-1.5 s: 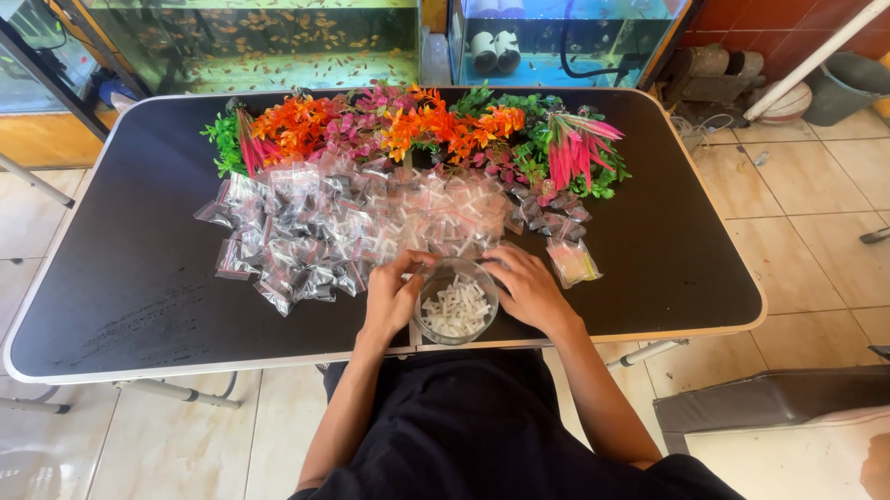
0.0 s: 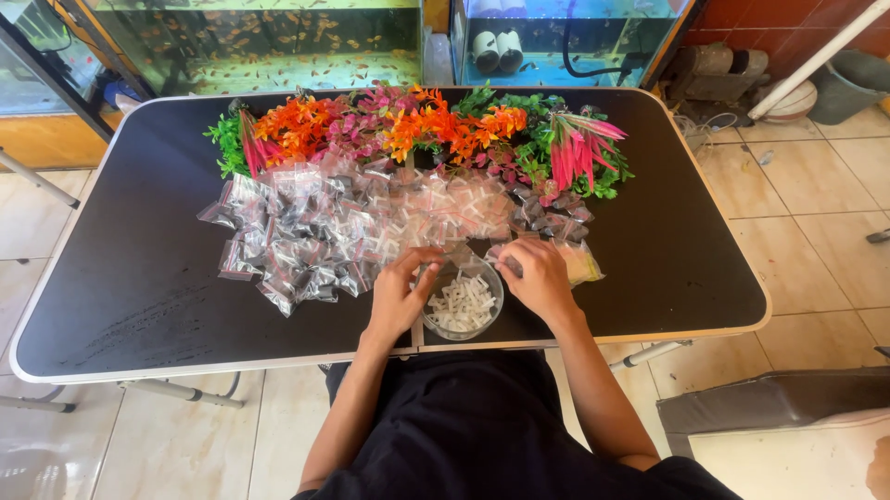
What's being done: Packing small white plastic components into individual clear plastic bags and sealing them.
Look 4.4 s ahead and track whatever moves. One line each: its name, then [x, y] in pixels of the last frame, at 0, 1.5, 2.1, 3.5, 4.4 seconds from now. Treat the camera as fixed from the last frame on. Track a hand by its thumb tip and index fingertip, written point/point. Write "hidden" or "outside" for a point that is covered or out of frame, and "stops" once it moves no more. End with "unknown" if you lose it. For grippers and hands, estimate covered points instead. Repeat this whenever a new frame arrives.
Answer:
small filled clear zip bag: [498, 256] [548, 197] [468, 182] hidden hidden
bunch of small filled clear bags: hidden [520, 263] [520, 263] [530, 238] [470, 159]
right hand: [498, 268]/[502, 265] [543, 205]/[560, 212] [463, 204]/[467, 195] [512, 228]/[510, 221] [488, 146]/[475, 144]

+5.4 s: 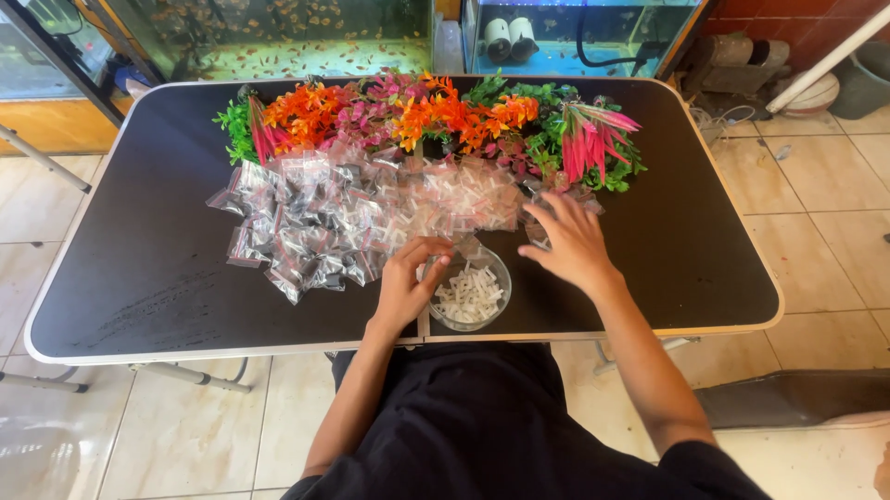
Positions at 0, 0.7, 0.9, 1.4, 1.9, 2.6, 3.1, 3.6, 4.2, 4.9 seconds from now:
plastic bag pack with yellow label: hidden [581, 253] [609, 241] [600, 196] [556, 210] [549, 220] [557, 249] [553, 263] [558, 274] [564, 270]
left hand: [449, 256]/[453, 257] [449, 258]/[454, 259] [454, 259]/[459, 260] [530, 228]/[536, 199] [565, 210]/[564, 165] [546, 215]/[555, 174] [554, 247]/[558, 227] [550, 261]/[542, 248] [552, 265]/[546, 225] [526, 254]/[522, 222]
right hand: [522, 252]/[524, 208] [582, 254]/[577, 241] [599, 238]/[609, 224] [626, 191]/[634, 170] [576, 195]/[585, 188] [572, 200]/[570, 197] [576, 235]/[577, 231] [568, 259]/[568, 258] [573, 258]/[570, 255] [584, 238]/[588, 236]

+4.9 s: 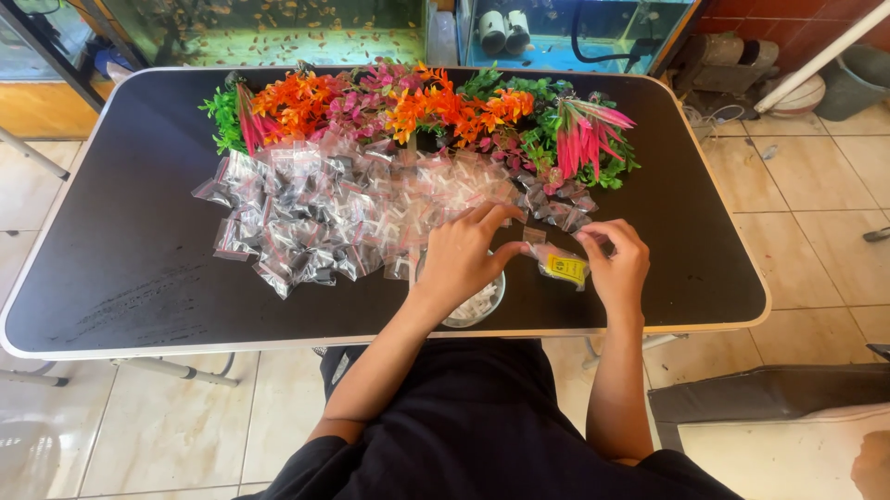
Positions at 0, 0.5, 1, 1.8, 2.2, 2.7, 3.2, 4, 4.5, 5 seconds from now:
small clear zip bag: hidden hidden [527, 244] [498, 225] [471, 228] [478, 229] [470, 230] [479, 259] stops
left hand: [522, 249]/[519, 217] [528, 253]/[527, 220] [529, 248]/[527, 243] [497, 222]/[502, 221] [487, 224]/[465, 218] [494, 233]/[477, 218] [485, 232]/[468, 216] [490, 275]/[487, 256] [486, 271]/[484, 252] [491, 273]/[491, 258]
right hand: [580, 234]/[583, 231] [556, 236]/[561, 232] [525, 242]/[532, 231] [481, 277]/[479, 258] [454, 303]/[451, 281] [454, 295]/[460, 288] [447, 288]/[452, 283] [493, 255]/[491, 253] [506, 253]/[503, 256] [504, 256]/[498, 256]

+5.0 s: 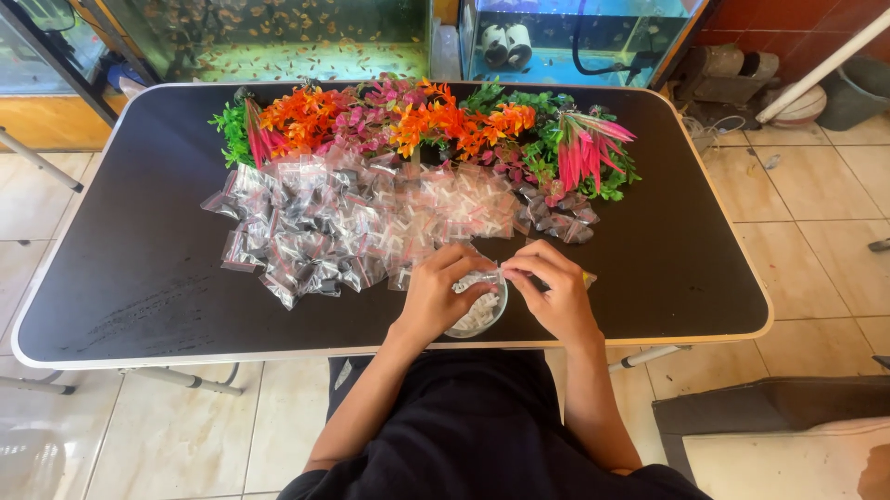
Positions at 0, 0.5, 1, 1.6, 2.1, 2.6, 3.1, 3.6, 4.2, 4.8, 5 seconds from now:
left hand: [494, 285]/[494, 271] [492, 281]/[496, 267] [487, 272]/[492, 267] [485, 274]/[493, 272] stops
right hand: [507, 269]/[501, 269] [500, 264]/[503, 265] [494, 265]/[497, 266] [496, 272]/[495, 276] [491, 278]/[491, 280] [484, 279]/[486, 273] [485, 277]/[481, 272] [488, 274]/[489, 272] [491, 273]/[495, 257] [488, 274]/[491, 264] [485, 278]/[486, 269]

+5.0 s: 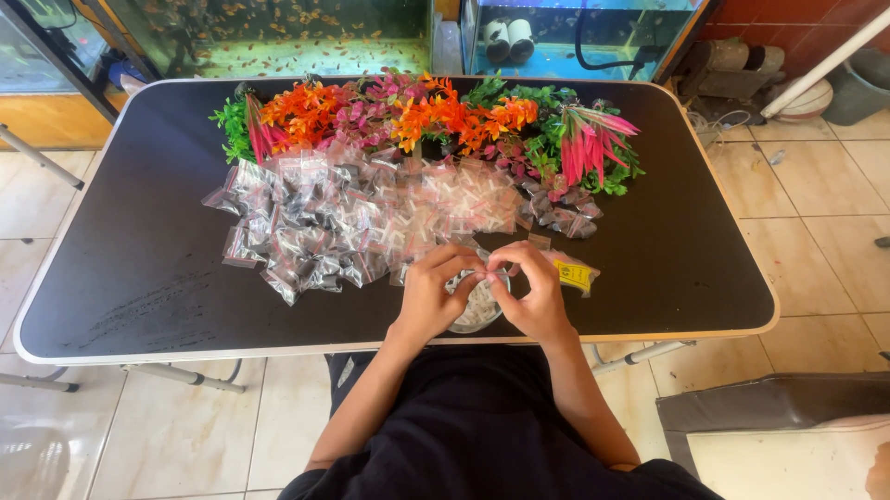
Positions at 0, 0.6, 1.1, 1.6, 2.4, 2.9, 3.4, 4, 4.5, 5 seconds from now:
small clear zip bag: [485, 275] [483, 277] [482, 277] [488, 277] [491, 283] [430, 263] [411, 233] hidden hidden hidden
left hand: [484, 271]/[485, 273] [483, 272]/[482, 276] [476, 267]/[473, 270] [481, 268]/[480, 267] [490, 279]/[491, 275] [454, 249]/[452, 248] [406, 222]/[408, 217] [456, 250]/[457, 223] [461, 264]/[471, 242] [461, 261]/[471, 242]
right hand: [488, 273]/[489, 264] [489, 274]/[500, 276] [491, 273]/[513, 277] [497, 270]/[523, 273] [497, 276]/[520, 278] [511, 258]/[523, 258] [553, 244]/[558, 244] [523, 276]/[515, 251] [509, 283]/[498, 266] [498, 281]/[493, 277]

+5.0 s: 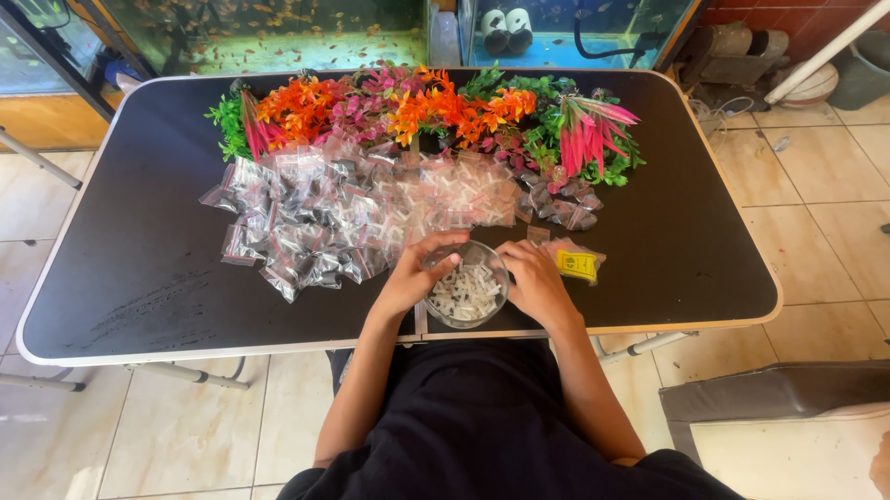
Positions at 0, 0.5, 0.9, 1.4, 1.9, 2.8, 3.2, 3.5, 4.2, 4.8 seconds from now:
small clear bag with red seal: [480, 253] [503, 234] [536, 205] [495, 217] hidden hidden hidden hidden hidden hidden
small clear bag holding a white connector: [538, 235] [538, 235] [538, 235] [538, 235] [538, 235] hidden hidden [540, 238] [512, 251] [482, 262]
left hand: [460, 256]/[470, 237] [459, 254]/[464, 235] [459, 256]/[462, 234] [476, 252]/[482, 228] [448, 224]/[430, 195] [452, 234]/[457, 206] [451, 233]/[453, 206] [452, 230]/[454, 207] [504, 260]/[504, 233] [493, 265]/[485, 244]
right hand: [498, 276]/[493, 272] [509, 260]/[505, 256] [520, 246]/[526, 216] [497, 265]/[490, 235] [518, 270]/[518, 253] [526, 262]/[524, 257] [530, 238]/[525, 241] [548, 230]/[547, 227] [530, 242]/[531, 245] [488, 264]/[493, 259]

